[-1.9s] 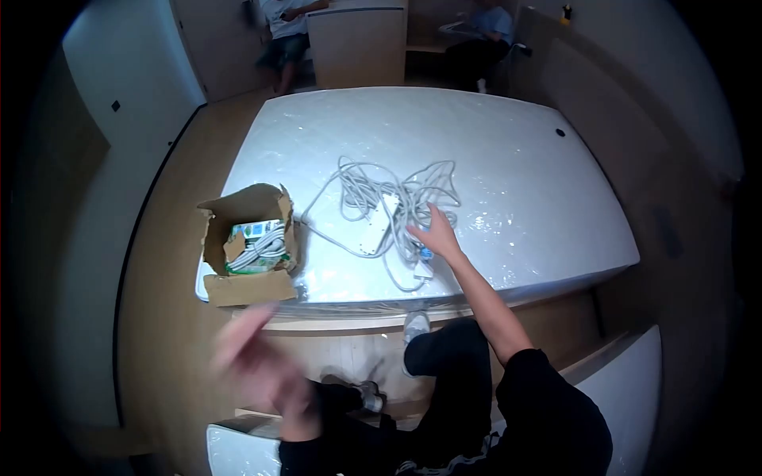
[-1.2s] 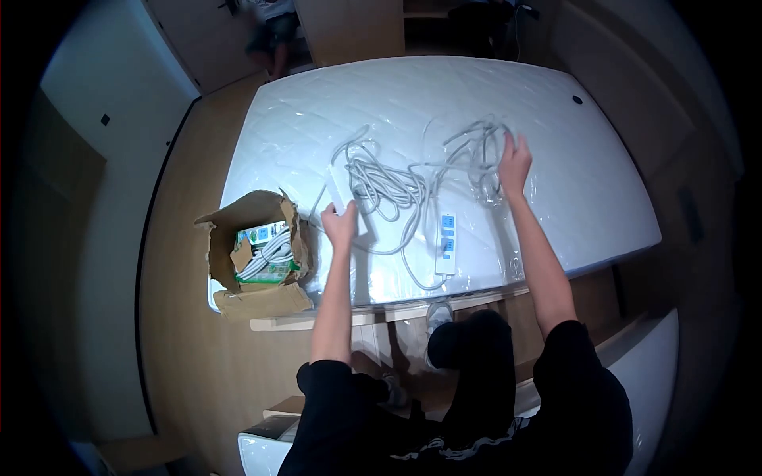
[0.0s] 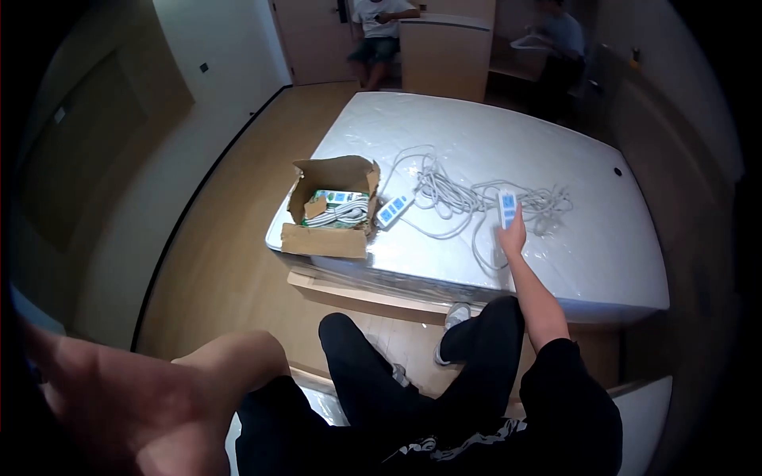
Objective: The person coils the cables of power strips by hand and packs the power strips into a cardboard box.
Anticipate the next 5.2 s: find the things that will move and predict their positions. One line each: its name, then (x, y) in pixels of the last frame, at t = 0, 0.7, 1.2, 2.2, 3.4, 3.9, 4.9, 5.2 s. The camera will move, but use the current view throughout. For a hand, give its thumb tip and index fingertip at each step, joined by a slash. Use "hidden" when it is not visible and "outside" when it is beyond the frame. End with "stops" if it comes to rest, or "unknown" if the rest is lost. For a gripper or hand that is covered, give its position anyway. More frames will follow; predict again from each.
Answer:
white power strip with blue sockets and grey cable: (508, 209) (527, 250) (487, 251) (481, 246) (482, 246) (505, 237) (532, 239) (520, 236)
right hand: (501, 228)/(520, 204) (513, 268)/(540, 248) (482, 269)/(496, 255) (509, 240)/(521, 231) (499, 227)/(498, 214) (532, 211)/(534, 210) (543, 199)/(545, 191) (512, 240)/(528, 228)

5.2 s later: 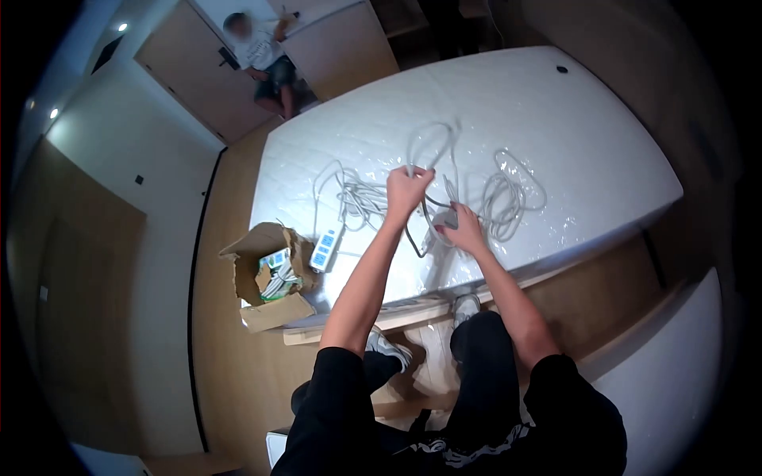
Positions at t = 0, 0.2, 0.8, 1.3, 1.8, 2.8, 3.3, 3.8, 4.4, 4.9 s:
white power strip with blue sockets and grey cable: (443, 221) (435, 215) (423, 148) (366, 150) (350, 152) (302, 254) (352, 234) (343, 261) (354, 216) (290, 108)
left hand: (430, 168)/(423, 174) (407, 137)/(404, 146) (194, 138)/(211, 143) (339, 216)/(346, 213) (390, 214)/(416, 210) (228, 252)/(233, 263) (304, 232)/(305, 236) (331, 233)/(335, 236) (348, 170)/(356, 172) (268, 85)/(271, 95)
right hand: (440, 227)/(456, 202) (444, 215)/(456, 194) (436, 155)/(443, 129) (386, 148)/(379, 108) (369, 156)/(378, 118) (479, 237)/(483, 226) (361, 161)/(358, 155) (378, 212)/(390, 201) (351, 168)/(364, 172) (382, 88)/(390, 101)

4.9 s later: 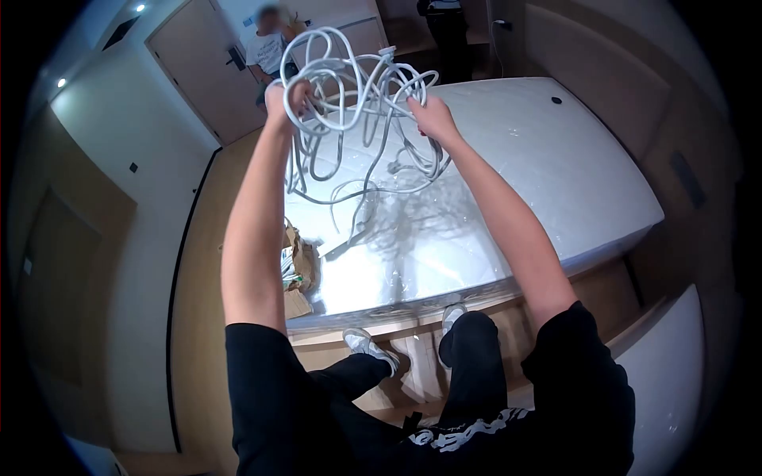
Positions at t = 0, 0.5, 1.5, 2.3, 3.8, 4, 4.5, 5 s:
white power strip with blue sockets and grey cable: (327, 107) (269, 79) (342, 198) (348, 219) stops
white power strip with blue sockets and grey cable: (341, 249) (367, 251) (374, 237) (367, 242) (367, 223) (366, 221) (328, 273) (325, 294)
left hand: (306, 83)/(307, 93) (230, 19)/(234, 21) (330, 166)/(324, 161) (380, 260)/(353, 254) (382, 283)/(379, 273) (399, 264)/(384, 245) (388, 194)/(369, 188) (343, 187)/(345, 184)
right hand: (406, 101)/(411, 114) (476, 134)/(470, 137) (399, 243)/(411, 222) (426, 229)/(429, 219) (442, 210)/(453, 208) (446, 164)/(447, 170) (405, 17)/(397, 21) (381, 73)/(371, 78)

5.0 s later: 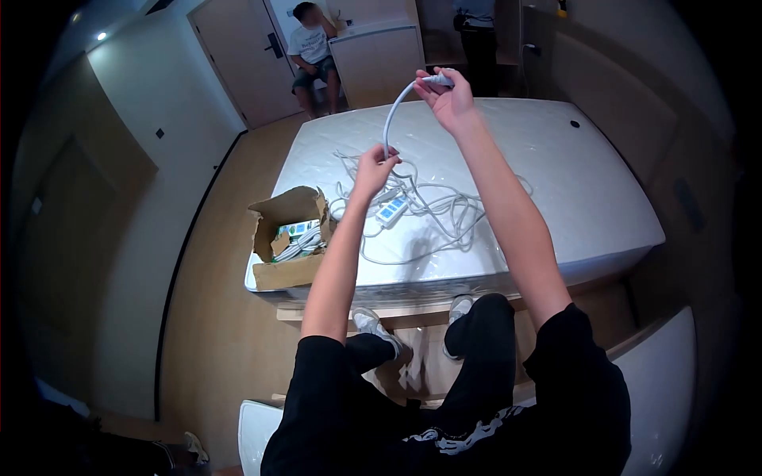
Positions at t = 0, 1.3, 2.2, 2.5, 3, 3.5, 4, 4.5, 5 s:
left hand: (397, 153)/(397, 153) (369, 169)/(378, 168) (350, 163)/(370, 160) (362, 187)/(369, 197) (397, 229)/(391, 235) (386, 233)/(389, 229) (293, 178)/(290, 151) (369, 250)/(380, 243) (369, 257)/(373, 254)
right hand: (445, 68)/(436, 71) (383, 239)/(387, 239) (391, 244)/(399, 239) (397, 263)/(392, 243) (396, 237)/(397, 235) (406, 239)/(403, 223) (469, 161)/(470, 158) (455, 140)/(450, 128) (421, 276)/(413, 274)

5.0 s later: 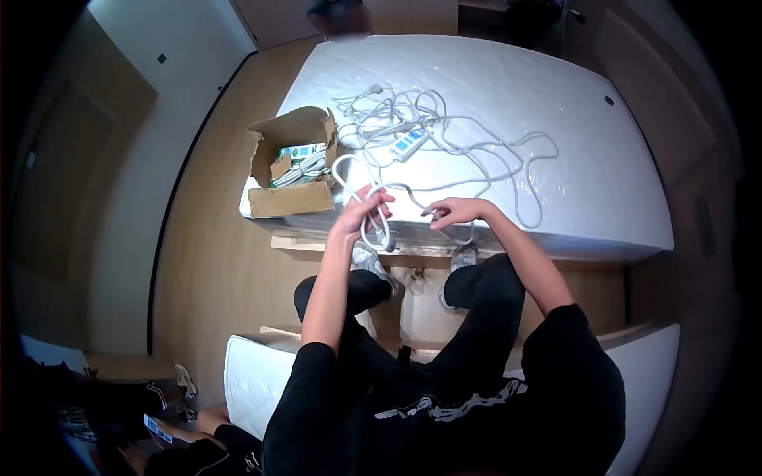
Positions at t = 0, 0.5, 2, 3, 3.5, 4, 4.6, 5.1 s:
white power strip with blue sockets and grey cable: (410, 143) (408, 147) (384, 159) (382, 165) (382, 162) (382, 164) (412, 154) (397, 148)
left hand: (378, 193)/(383, 189) (376, 182)/(385, 192) (415, 233)/(410, 241) unknown
right hand: (434, 222)/(424, 217) (438, 147)/(422, 154) (403, 182)/(369, 182) (413, 176)/(410, 174) (410, 181)/(400, 178) (406, 181)/(400, 179) (415, 179)/(411, 175) (432, 165)/(429, 167)

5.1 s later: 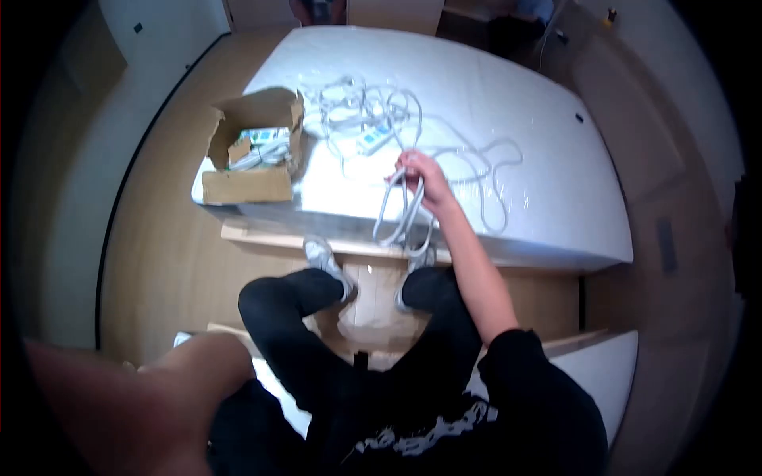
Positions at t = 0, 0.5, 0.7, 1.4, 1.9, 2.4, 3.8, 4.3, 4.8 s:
white power strip with blue sockets and grey cable: (374, 139) (379, 138) (376, 137) (397, 135) (422, 143) (433, 141) (383, 130) (396, 134) (375, 137)
right hand: (409, 161)/(405, 163) (393, 142)/(378, 147) (385, 120)/(367, 132) (383, 151)/(372, 149) (394, 166)/(396, 161) (437, 148)/(439, 148) (418, 153)/(405, 150) (424, 157)/(406, 156) (384, 210)/(384, 212)

